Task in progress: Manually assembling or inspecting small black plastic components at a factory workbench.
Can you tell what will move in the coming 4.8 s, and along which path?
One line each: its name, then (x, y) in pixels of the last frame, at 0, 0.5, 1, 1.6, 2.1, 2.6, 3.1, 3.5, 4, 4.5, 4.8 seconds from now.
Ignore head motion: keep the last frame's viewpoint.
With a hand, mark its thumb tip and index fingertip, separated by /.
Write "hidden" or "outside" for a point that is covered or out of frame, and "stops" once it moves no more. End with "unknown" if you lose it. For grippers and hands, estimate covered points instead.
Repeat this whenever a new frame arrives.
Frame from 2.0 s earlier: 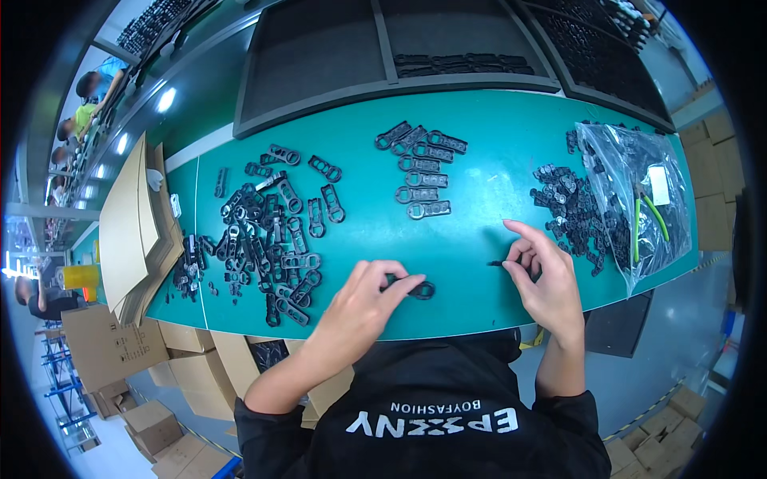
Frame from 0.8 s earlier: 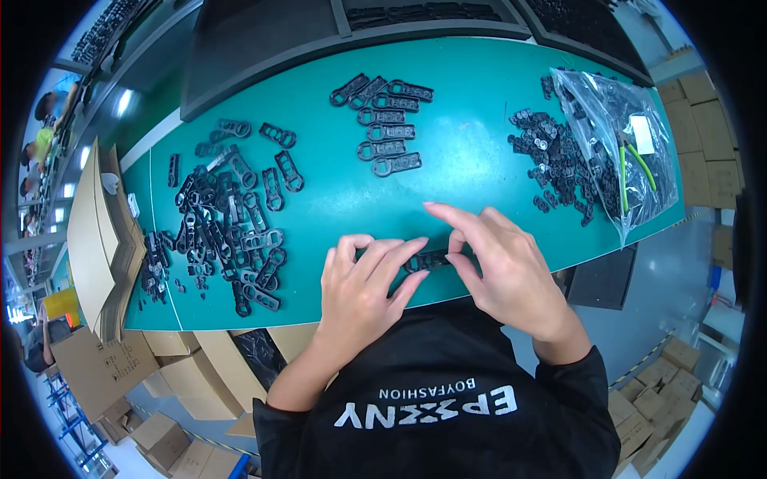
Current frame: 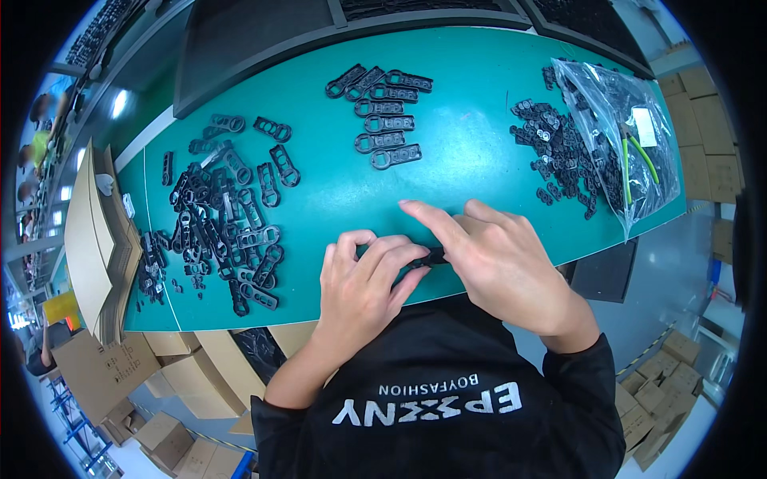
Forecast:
black plastic ring-ended frame: (425, 257) (421, 256) (428, 255) (389, 170) (393, 158) stops
black plastic ring-ended frame: (272, 128) (272, 128) (272, 128) (272, 128) (271, 135) (277, 124) (421, 247) stops
small black plastic insert: (437, 255) (431, 255) (438, 253) (400, 167) (402, 155) stops
small black plastic insert: hidden hidden hidden (534, 194) (509, 212) (506, 213) (474, 233) (432, 246) (429, 245) stops
left hand: (416, 272)/(417, 248) (414, 274)/(427, 259) (397, 274)/(424, 258) (372, 188)/(378, 176) (246, 138)/(261, 122) (278, 136)/(278, 120) (402, 267)/(410, 225) (415, 265)/(411, 222) (416, 266)/(424, 252) (408, 266)/(419, 250) (407, 262)/(417, 246)
right hand: (456, 249)/(411, 200) (451, 253)/(411, 205) (461, 274)/(437, 259) (538, 207)/(542, 175) (517, 213)/(523, 167) (515, 213)/(522, 153) (489, 231)/(488, 163) (445, 243)/(410, 177) (452, 249)/(430, 205) (461, 259)/(434, 241) (458, 265)/(434, 243)

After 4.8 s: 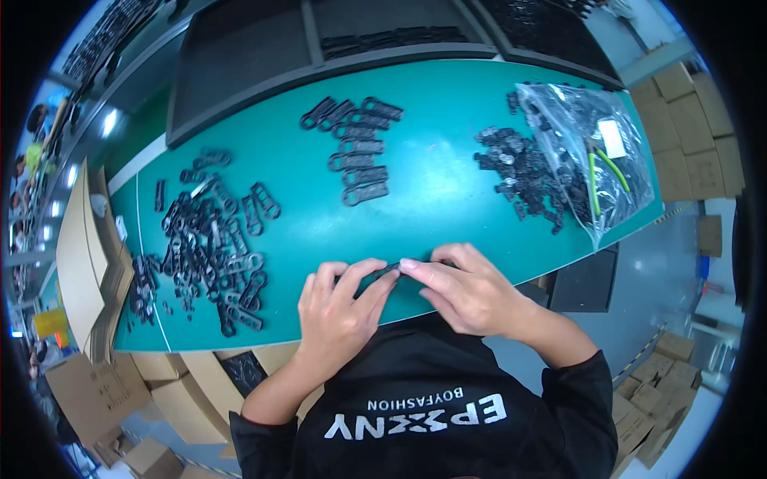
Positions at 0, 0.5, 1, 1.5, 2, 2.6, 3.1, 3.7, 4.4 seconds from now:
black plastic ring-ended frame: (391, 269) (377, 199) stops
black plastic ring-ended frame: (266, 200) (266, 200) (264, 203) (295, 209) (327, 242) (401, 274) (393, 275) (402, 271) (376, 213)
small black plastic insert: (398, 267) (385, 195) stops
small black plastic insert: hidden (504, 193) (435, 236) (444, 236) (443, 249) (439, 255) (404, 271) (411, 268) (384, 210)
left hand: (381, 286)/(389, 271) (351, 216)/(350, 203) (246, 214)/(256, 197) (295, 222)/(297, 203) (318, 259)/(321, 227) (392, 291)/(390, 259) (393, 292)/(393, 270) (388, 290)/(395, 277) (273, 218)/(273, 199)
right hand: (430, 287)/(403, 267) (504, 198)/(502, 162) (456, 241)/(442, 211) (445, 250)/(427, 224) (446, 252)/(425, 228) (448, 256)/(432, 207) (425, 275)/(391, 228) (434, 292)/(408, 276) (504, 221)/(505, 186)

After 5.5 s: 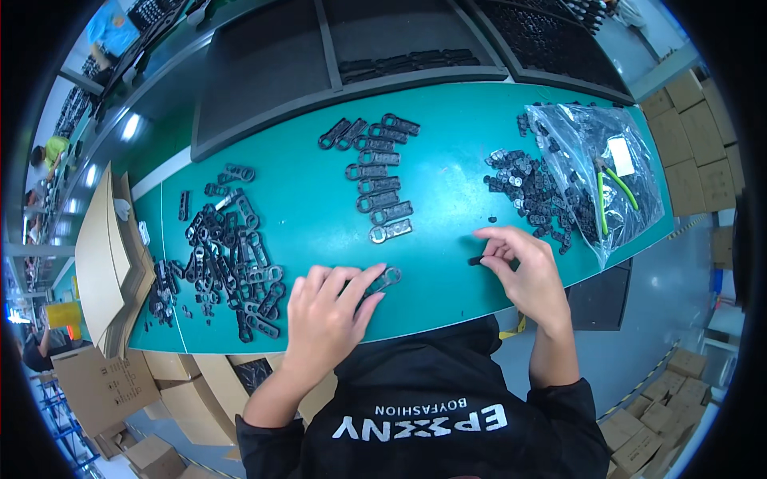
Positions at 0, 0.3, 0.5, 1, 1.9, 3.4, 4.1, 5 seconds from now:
black plastic ring-ended frame: (382, 283) (405, 291) (408, 292) (418, 299) (417, 299) (394, 236) stops
black plastic ring-ended frame: (240, 172) (240, 172) (240, 172) (240, 172) (240, 172) (239, 165) (390, 291) (412, 296)
small black plastic insert: (476, 260) (477, 263) (475, 264) (432, 294) (425, 297) (402, 233) stops
small black plastic insert: hidden hidden hidden hidden hidden (485, 237) (483, 262) (480, 271)
left hand: (376, 298)/(377, 269) (386, 319)/(398, 291) (393, 306)/(409, 283) (412, 313)/(410, 286) (405, 313)/(409, 304) (223, 177)/(223, 161) (381, 310)/(383, 284) (403, 310)/(410, 290)
right hand: (483, 263)/(475, 234) (488, 264)/(477, 228) (488, 266)/(478, 224) (446, 295)/(430, 249) (434, 312)/(413, 289) (485, 244)/(478, 220) (489, 261)/(474, 242) (480, 275)/(464, 256)

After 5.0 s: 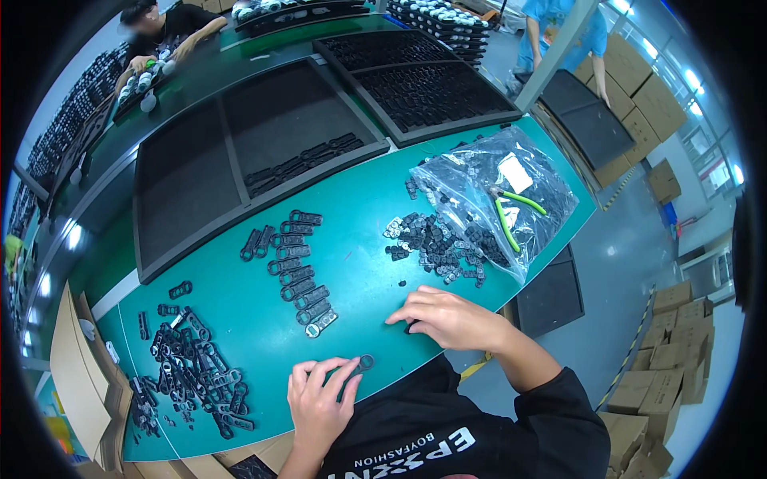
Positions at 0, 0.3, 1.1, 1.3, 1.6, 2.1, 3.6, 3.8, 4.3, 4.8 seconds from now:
small black plastic insert: (409, 328) (404, 326) (401, 328) (399, 332) (399, 332) (399, 338) (357, 362) stops
right hand: (411, 331)/(389, 320) (406, 329)/(387, 314) (408, 326)/(386, 303) (406, 330)/(385, 305) (407, 332)/(386, 306) (406, 335)/(384, 309) (370, 358)/(328, 324) (370, 359)/(325, 329) (366, 362)/(316, 340) (381, 373)/(354, 369)

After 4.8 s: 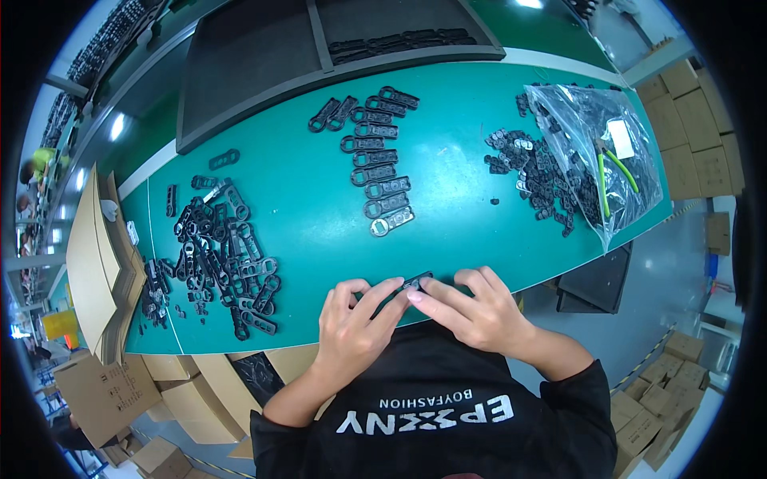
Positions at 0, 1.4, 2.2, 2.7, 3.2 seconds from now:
small black plastic insert: (421, 281) (422, 280) (423, 278) (424, 276) (425, 316)
left hand: (399, 302)/(406, 291) (402, 302)/(407, 290) (405, 302)/(406, 292) (409, 303)/(406, 287) (415, 323)/(417, 317)
right hand: (439, 298)/(416, 285) (445, 296)/(427, 279) (432, 292)/(395, 269) (434, 282)/(418, 265) (432, 314)/(432, 284)

